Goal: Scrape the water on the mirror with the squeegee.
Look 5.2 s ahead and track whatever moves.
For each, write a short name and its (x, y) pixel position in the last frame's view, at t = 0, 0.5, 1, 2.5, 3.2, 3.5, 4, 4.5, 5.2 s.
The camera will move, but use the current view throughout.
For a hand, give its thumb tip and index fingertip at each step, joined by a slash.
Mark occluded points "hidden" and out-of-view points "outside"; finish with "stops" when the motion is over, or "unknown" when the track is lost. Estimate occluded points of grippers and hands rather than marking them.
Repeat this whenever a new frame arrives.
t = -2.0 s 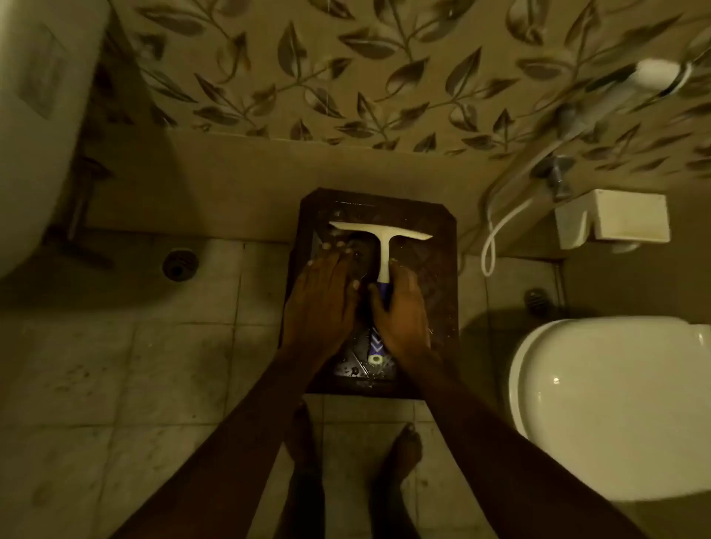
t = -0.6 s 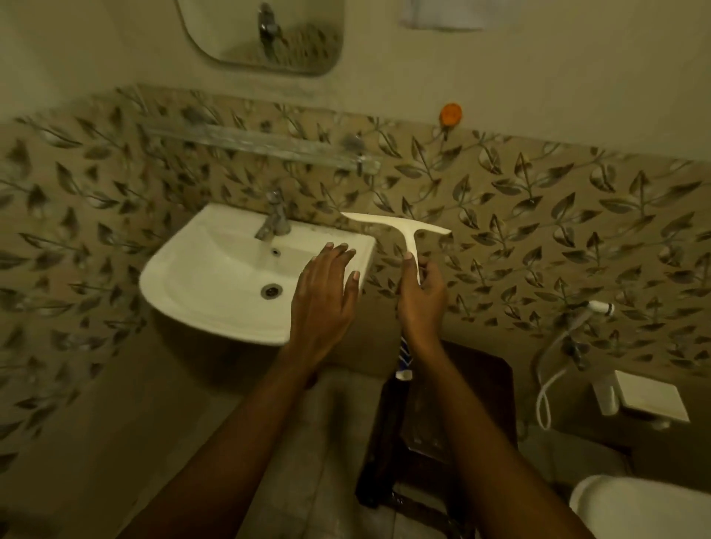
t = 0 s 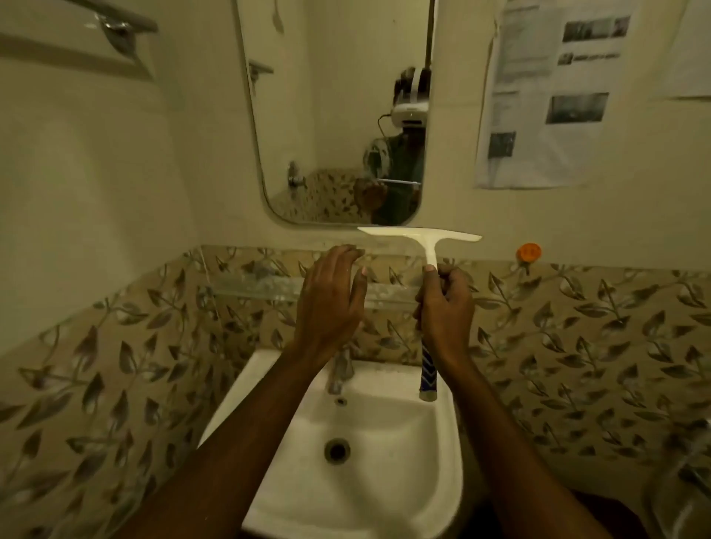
white squeegee with blue striped handle: (431, 278) (411, 148) outside (420, 70) (410, 90) outside (417, 52) (412, 115) (412, 102)
left hand: (360, 270)/(358, 254) (324, 137)/(322, 125) (273, 64)/(255, 48) (232, 31)/(248, 67) (233, 34)/(250, 72) (233, 35)/(249, 73) (234, 35)/(249, 74) stops
right hand: (430, 268)/(421, 276) (405, 136)/(403, 139) outside (404, 29)/(407, 70) (406, 60)/(401, 88) outside (408, 13)/(406, 49) (405, 91)/(401, 113) (411, 73)/(402, 98)

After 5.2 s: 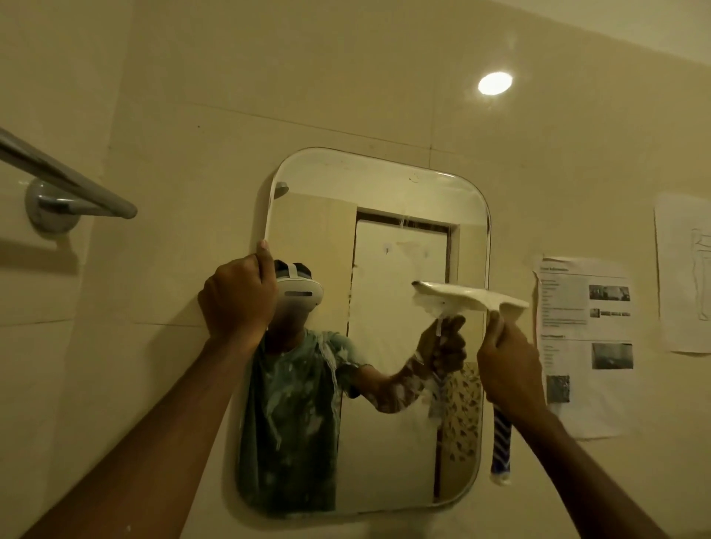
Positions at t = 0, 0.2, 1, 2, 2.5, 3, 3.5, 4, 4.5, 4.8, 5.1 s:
white squeegee with blue striped handle: (497, 342) (507, 286) (498, 313) (477, 464) (485, 489) (490, 449) (489, 489) outside outside (491, 523) outside
left hand: (263, 242)/(259, 283) (262, 240)/(259, 281) (263, 245)/(258, 287) (256, 308)/(250, 348) (257, 318)/(246, 356) (251, 354)/(244, 395) (248, 381)/(241, 423) (246, 381)/(238, 418) (248, 383)/(236, 426) stops
right hand: (494, 312)/(479, 335) (504, 248)/(489, 277) (493, 276)/(479, 306) (473, 440)/(457, 442) (480, 461)/(463, 478) (485, 416)/(470, 442) (484, 457)/(469, 483) (477, 522)/(465, 536) outside (484, 492)/(474, 522) (471, 535)/outside

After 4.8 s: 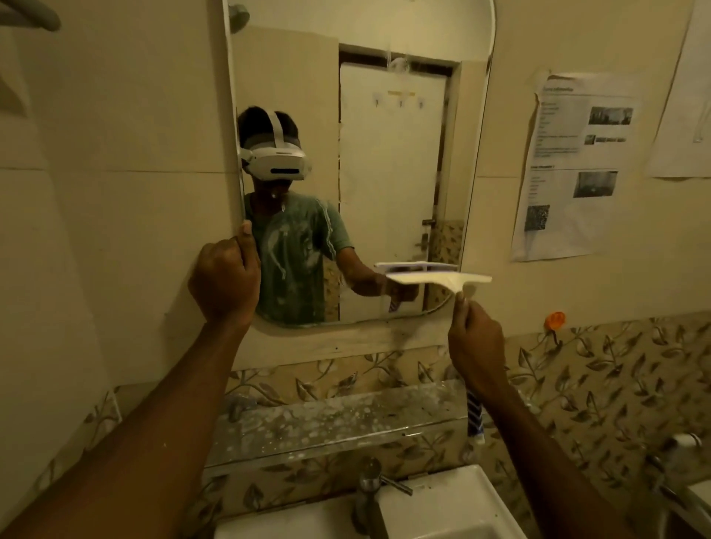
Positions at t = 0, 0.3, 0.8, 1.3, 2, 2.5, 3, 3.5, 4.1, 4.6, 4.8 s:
white squeegee with blue striped handle: (462, 317) (450, 347) (471, 131) (453, 17) (440, 8) (422, 167) (431, 114) (441, 108) (428, 223) (409, 325) (419, 288)
left hand: (244, 225)/(242, 263) (245, 224)/(243, 265) (216, 108)/(219, 150) (220, 52)/(222, 99) (228, 60)/(225, 113) (230, 62)/(224, 117) (230, 64)/(226, 123) (230, 68)/(225, 123) (238, 134)/(230, 179) (242, 171)/(235, 214) (242, 178)/(234, 218)
right hand: (460, 296)/(449, 318) (446, 326)/(439, 346) (474, 81)/(455, 128) outside/(434, 17) outside/(423, 1) (415, 124)/(398, 167) (423, 67)/(409, 114) (430, 45)/(418, 98) (422, 188)/(407, 220) (405, 303)/(394, 323) (416, 258)/(404, 284)

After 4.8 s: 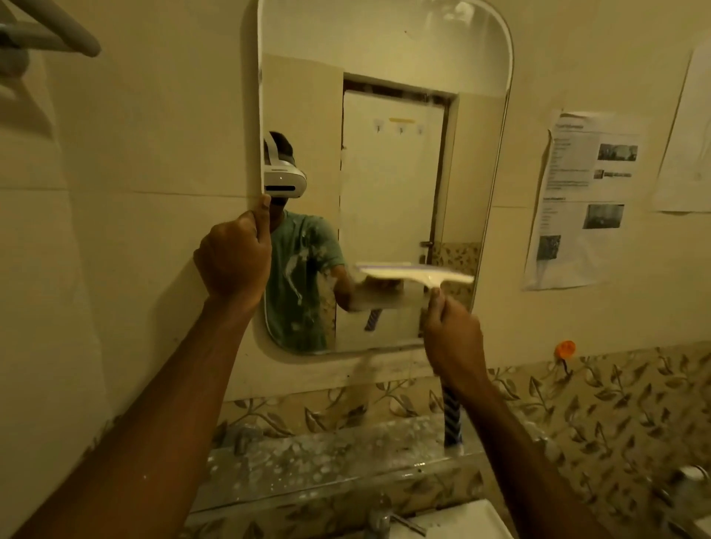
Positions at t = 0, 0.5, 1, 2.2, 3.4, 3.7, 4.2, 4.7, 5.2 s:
white squeegee with blue striped handle: (439, 317) (429, 378) (421, 406) (384, 154) (374, 129) (358, 271) (347, 265) (346, 238) (345, 305)
left hand: (265, 203)/(252, 242) (263, 209)/(252, 250) (263, 210)/(251, 247) (239, 39)/(256, 91) (206, 26)/(262, 86) (229, 42)/(259, 87) (258, 83)/(262, 106) (257, 108)/(258, 121) (257, 149)/(260, 159)
right hand: (436, 287)/(423, 312) (426, 353)/(415, 374) (415, 376)/(403, 400) (372, 108)/(362, 147) (360, 65)/(348, 114) (347, 237)/(340, 263) (329, 235)/(329, 256) (335, 196)/(327, 226) (342, 273)/(328, 298)

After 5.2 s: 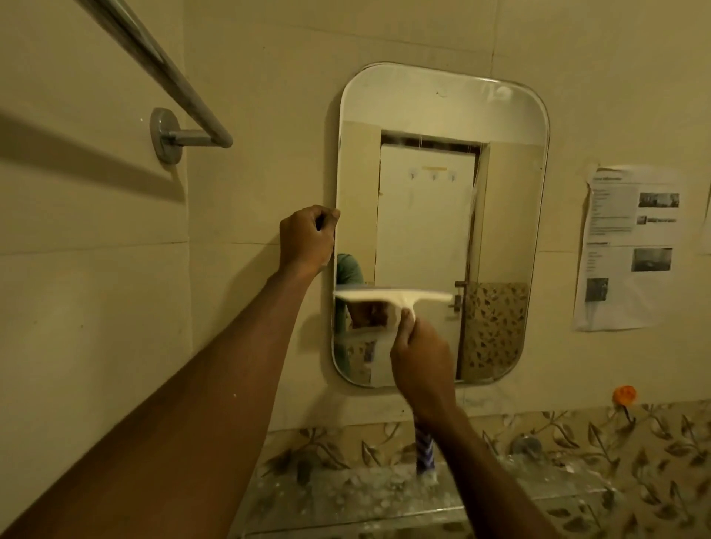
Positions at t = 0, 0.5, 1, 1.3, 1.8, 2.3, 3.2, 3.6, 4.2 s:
white squeegee with blue striped handle: (410, 339) (398, 423) (402, 402) (407, 389) (411, 460) (448, 281) (447, 144) (428, 307) (432, 329)
left hand: (335, 208)/(334, 214) (335, 245)/(333, 248) (333, 255)/(331, 260) (334, 256)/(331, 261) (333, 256)/(332, 261) (334, 183)/(334, 193) (327, 160)/(332, 193) (323, 161)/(328, 195) (321, 195)/(324, 221)
right hand: (407, 310)/(393, 333) (392, 400)/(385, 424) (394, 380)/(387, 402) (399, 366)/(392, 388) (403, 424)/(399, 443) (447, 244)/(431, 275) (447, 93)/(431, 131) (413, 293)/(407, 306) (425, 309)/(411, 327)

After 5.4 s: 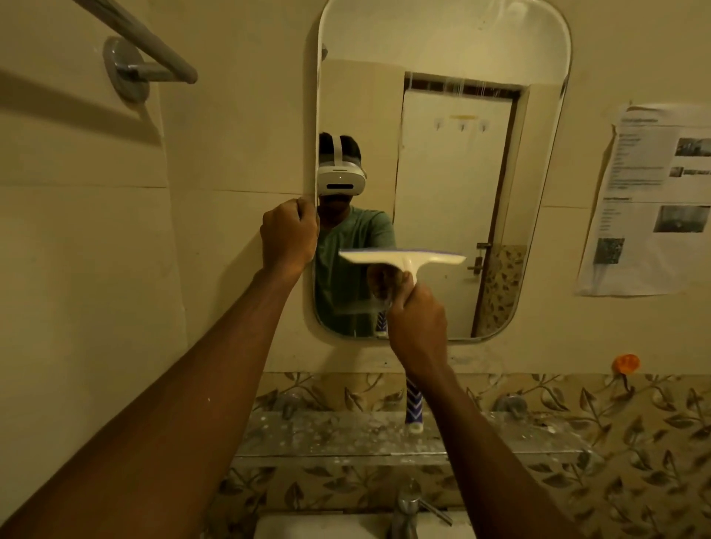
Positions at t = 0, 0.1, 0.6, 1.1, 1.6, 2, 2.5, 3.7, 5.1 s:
white squeegee with blue striped handle: (410, 300) (405, 340) (403, 326) (401, 317) (417, 393) (391, 325) (500, 318) (467, 223) (438, 103)
left hand: (301, 194)/(310, 225) (301, 197)/(311, 227) (301, 213)/(311, 240) (302, 215)/(311, 241) (301, 218)/(310, 245) (301, 216)/(314, 241) (300, 221)/(317, 242) (294, 171)/(313, 189) (292, 100)/(308, 137)
right hand: (407, 275)/(393, 295) (399, 319)/(385, 337) (398, 304)/(384, 324) (396, 294)/(381, 314) (410, 378)/(411, 400) (362, 317)/(383, 334) (481, 314)/(475, 321) (448, 214)/(449, 208) (416, 100)/(438, 107)

